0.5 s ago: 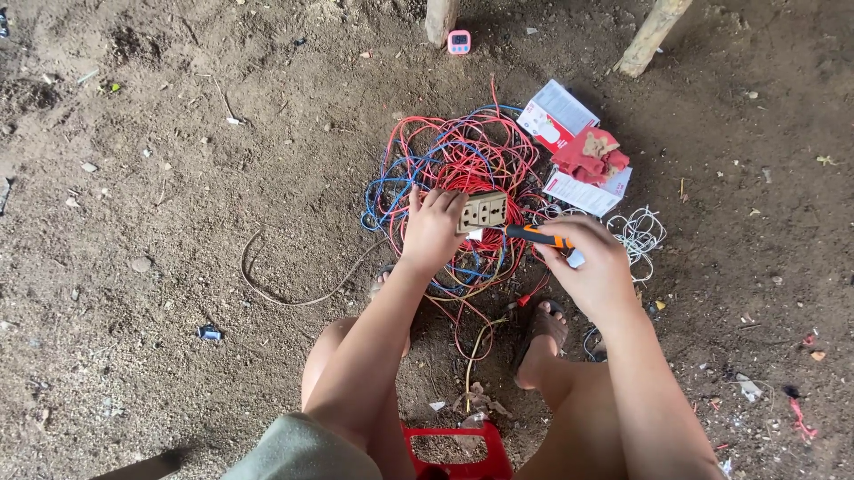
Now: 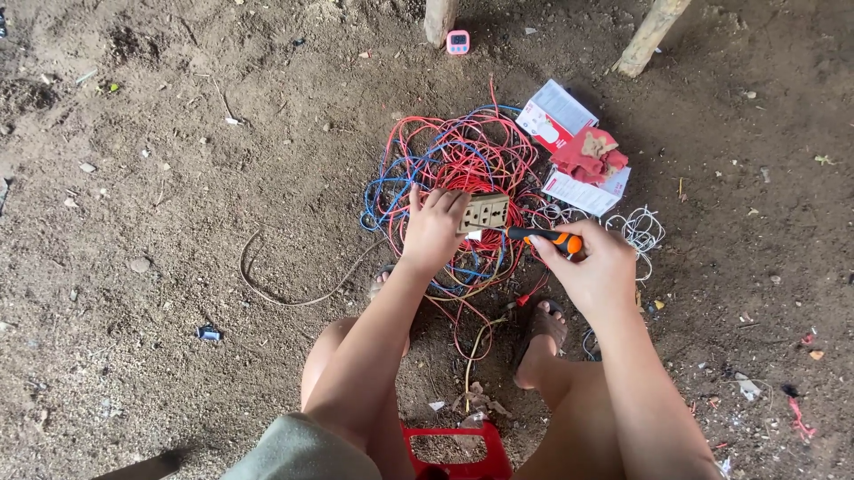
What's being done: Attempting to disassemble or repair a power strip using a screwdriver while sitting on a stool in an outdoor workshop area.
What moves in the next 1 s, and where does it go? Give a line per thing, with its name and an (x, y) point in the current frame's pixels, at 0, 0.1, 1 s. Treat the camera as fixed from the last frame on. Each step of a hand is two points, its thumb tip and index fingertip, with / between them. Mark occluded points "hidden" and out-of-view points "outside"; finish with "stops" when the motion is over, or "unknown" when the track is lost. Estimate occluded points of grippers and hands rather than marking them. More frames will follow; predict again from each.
orange and black screwdriver: (540, 237) (540, 236) (560, 226)
right hand: (536, 240)/(561, 229) (537, 239)/(559, 228) (563, 235)/(580, 218)

